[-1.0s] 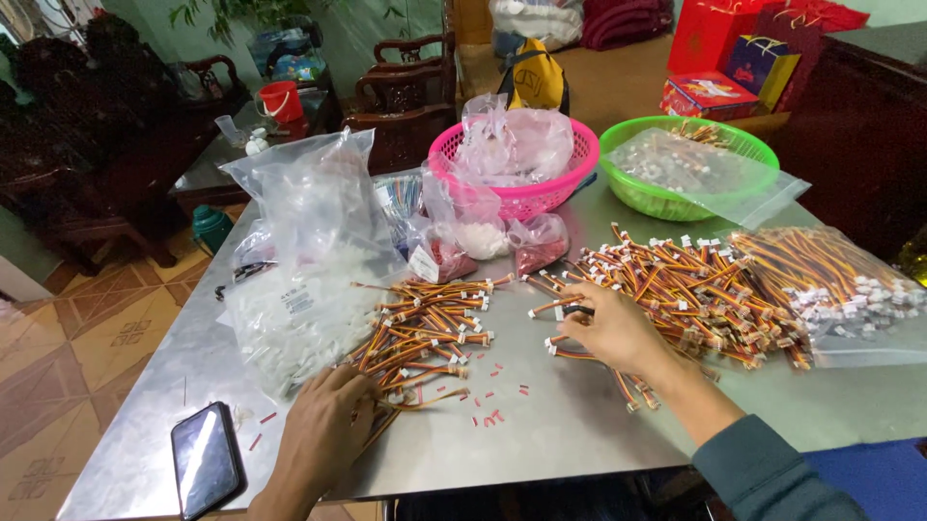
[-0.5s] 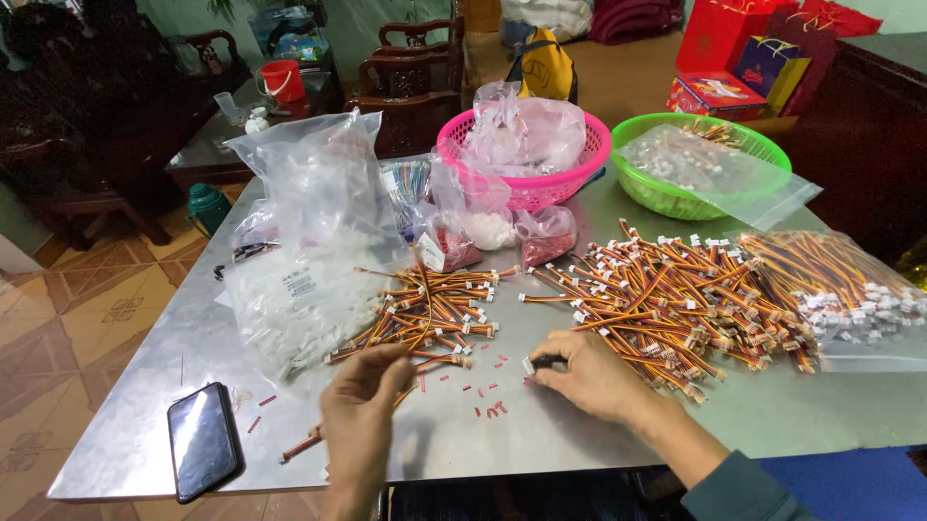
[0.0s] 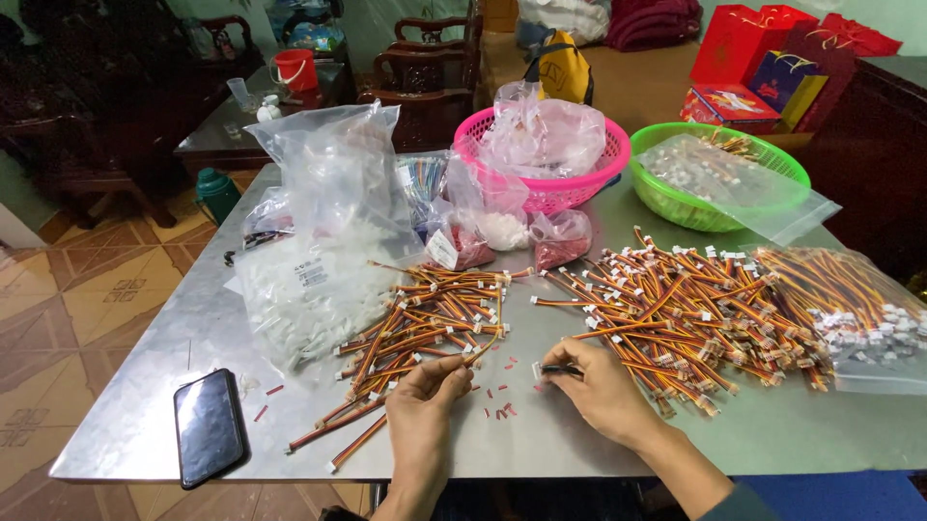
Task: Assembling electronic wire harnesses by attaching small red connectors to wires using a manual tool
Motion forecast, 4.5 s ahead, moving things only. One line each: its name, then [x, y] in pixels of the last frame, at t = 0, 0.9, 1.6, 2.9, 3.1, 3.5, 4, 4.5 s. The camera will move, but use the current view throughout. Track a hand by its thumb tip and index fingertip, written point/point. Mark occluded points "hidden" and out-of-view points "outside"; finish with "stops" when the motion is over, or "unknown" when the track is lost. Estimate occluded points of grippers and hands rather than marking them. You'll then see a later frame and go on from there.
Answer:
small black hand tool: [559, 370] [532, 402] [534, 387] [602, 305] [602, 317] [602, 347] [620, 378] [544, 388]
orange wire harness with white connectors: [466, 362] [528, 369] [535, 369] [582, 289] hidden hidden hidden hidden
left hand: [464, 372]/[463, 361] [501, 388]/[495, 380] [503, 390]/[499, 388] [341, 405]/[341, 388] [377, 423]/[374, 413] [399, 419]/[399, 408] [295, 451]/[296, 445] [289, 442]/[293, 432]
right hand: [545, 376]/[543, 375] [511, 392]/[502, 375] [521, 389]/[532, 400] [595, 313]/[594, 291] [572, 330]/[602, 284] [580, 355]/[589, 330] [596, 392]/[596, 376] [539, 394]/[535, 390]

